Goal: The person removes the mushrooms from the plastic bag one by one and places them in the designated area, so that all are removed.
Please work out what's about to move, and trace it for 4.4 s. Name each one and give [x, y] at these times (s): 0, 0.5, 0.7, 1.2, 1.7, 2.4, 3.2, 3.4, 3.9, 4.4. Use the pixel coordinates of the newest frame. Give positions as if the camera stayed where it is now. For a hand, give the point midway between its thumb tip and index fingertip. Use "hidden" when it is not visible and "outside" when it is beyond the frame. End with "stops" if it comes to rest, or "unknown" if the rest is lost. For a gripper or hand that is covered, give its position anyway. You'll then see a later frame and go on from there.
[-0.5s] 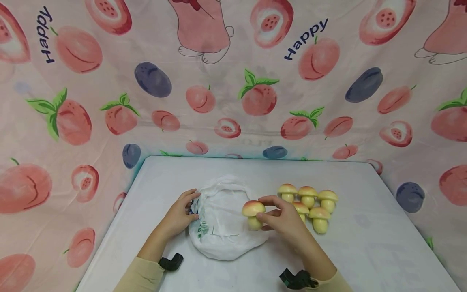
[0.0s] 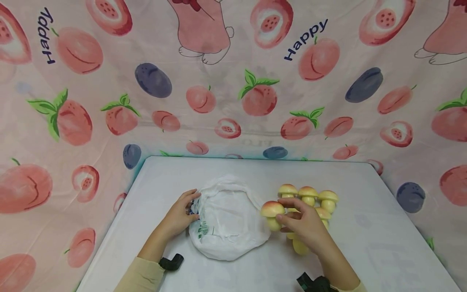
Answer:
yellow toy mushroom with reddish cap: [273, 214] [291, 215] [297, 216] [310, 221] [321, 228] [325, 238] [324, 244] [324, 244] [324, 244] hidden
right hand: [277, 208] [295, 209] [301, 210] [313, 213] [323, 221] [329, 230] [327, 235] stops

